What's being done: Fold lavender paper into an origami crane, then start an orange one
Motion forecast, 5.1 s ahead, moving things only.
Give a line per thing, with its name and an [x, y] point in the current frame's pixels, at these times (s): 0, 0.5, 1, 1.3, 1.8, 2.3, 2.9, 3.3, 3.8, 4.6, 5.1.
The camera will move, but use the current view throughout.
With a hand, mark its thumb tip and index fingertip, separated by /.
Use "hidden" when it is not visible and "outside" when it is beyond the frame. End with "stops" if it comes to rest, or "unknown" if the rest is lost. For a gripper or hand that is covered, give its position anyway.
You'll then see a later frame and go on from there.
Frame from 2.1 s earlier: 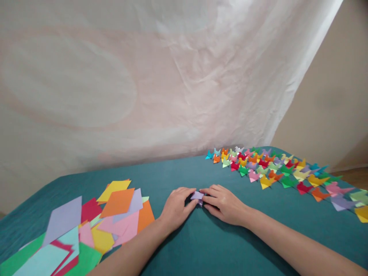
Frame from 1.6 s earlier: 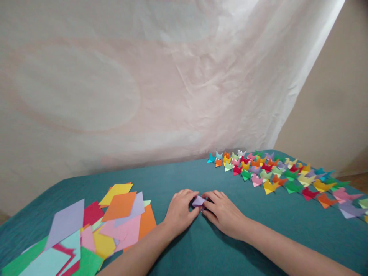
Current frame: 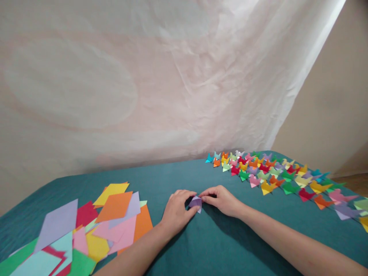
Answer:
left hand: [198, 207]/[199, 196] [198, 208]/[200, 197] [198, 202]/[197, 193] [197, 200]/[199, 195] [197, 200]/[203, 197] [199, 201]/[203, 198] [199, 207]/[202, 200] stops
right hand: [202, 199]/[197, 200] [199, 199]/[196, 199] [199, 200]/[197, 199] [198, 201]/[197, 200] [199, 201]/[198, 200] [200, 200]/[199, 201] [202, 201]/[200, 201] [203, 200]/[203, 202] [203, 200]/[205, 203] [207, 206]/[203, 205] [208, 205]/[203, 204]

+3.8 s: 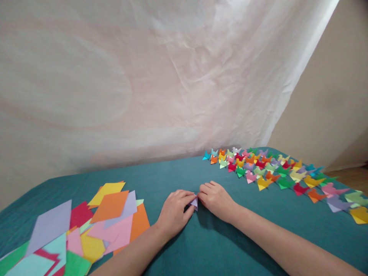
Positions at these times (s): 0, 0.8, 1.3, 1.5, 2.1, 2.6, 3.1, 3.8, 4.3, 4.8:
left hand: [195, 206]/[200, 199] [195, 208]/[200, 200] [193, 208]/[200, 200] [191, 209]/[200, 200] [190, 208]/[198, 200] [190, 210]/[198, 201] stops
right hand: [200, 197]/[202, 200] [204, 203]/[200, 203] [204, 203]/[200, 202] [207, 201]/[201, 201] [206, 201]/[199, 202] [202, 205]/[199, 206] [203, 207]/[199, 208] [205, 214]/[200, 218] [207, 196]/[197, 199] [202, 201]/[196, 202]

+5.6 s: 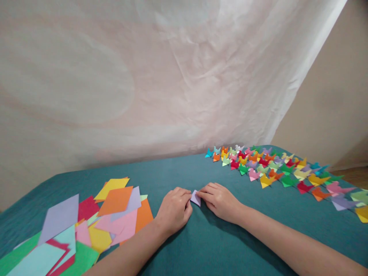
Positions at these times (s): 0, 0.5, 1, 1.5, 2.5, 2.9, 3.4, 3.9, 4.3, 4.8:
left hand: [189, 202]/[194, 199] [189, 201]/[193, 198] [190, 200]/[193, 198] [191, 194]/[194, 197] [194, 196]/[198, 196] [195, 197]/[198, 198] [196, 201]/[198, 201] [190, 196]/[199, 193] [187, 199]/[198, 191] [191, 198]/[199, 193]
right hand: [205, 199]/[196, 196] [202, 201]/[195, 197] [197, 195]/[193, 197] [198, 195]/[192, 197] [199, 194]/[196, 196] [199, 194]/[195, 195] [199, 195]/[196, 194] [196, 195]/[196, 196] stops

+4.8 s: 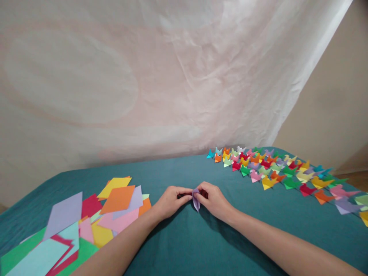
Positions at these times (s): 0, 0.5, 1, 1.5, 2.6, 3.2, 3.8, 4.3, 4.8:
left hand: [192, 198]/[200, 193] [194, 199]/[198, 196] [193, 199]/[197, 195] [191, 199]/[197, 194] [192, 197]/[195, 199] [191, 197]/[196, 199] stops

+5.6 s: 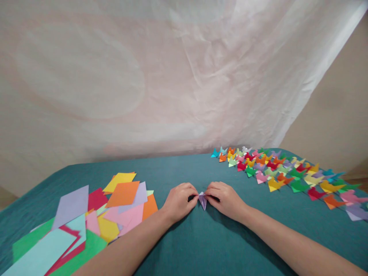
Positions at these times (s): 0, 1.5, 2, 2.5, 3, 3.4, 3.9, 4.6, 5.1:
left hand: [197, 197]/[200, 199] [193, 199]/[200, 199] [193, 199]/[202, 197] [193, 202]/[206, 198] [194, 201]/[205, 199] [196, 201]/[205, 199] [197, 202]/[206, 199] [200, 209]/[205, 202] [200, 211]/[206, 202]
right hand: [206, 197]/[204, 198] [211, 201]/[201, 200] [209, 201]/[201, 200] [210, 202]/[204, 203] [210, 203]/[203, 203] [212, 205]/[202, 205] [215, 212]/[203, 208] [214, 214]/[204, 208] [223, 220]/[205, 216]

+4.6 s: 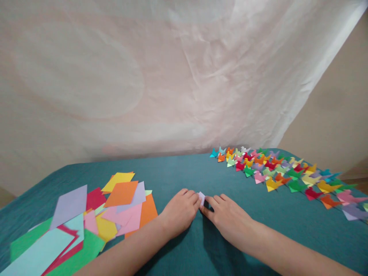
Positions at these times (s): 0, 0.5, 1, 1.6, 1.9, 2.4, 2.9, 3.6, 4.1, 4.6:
left hand: [198, 209]/[203, 201] [197, 211]/[204, 202] [196, 210]/[203, 201] [196, 208]/[204, 197] [196, 208]/[203, 199] [195, 208]/[203, 202] [196, 207]/[203, 203] [193, 202]/[203, 195] [195, 204]/[203, 197] [199, 207]/[201, 204]
right hand: [212, 214]/[202, 208] [220, 219]/[203, 216] [217, 198]/[206, 199] [217, 196]/[204, 197] [218, 196]/[204, 194] [214, 196]/[202, 193] [204, 199]/[197, 195] [204, 199]/[199, 199] [209, 203]/[198, 201] [214, 209]/[199, 200]

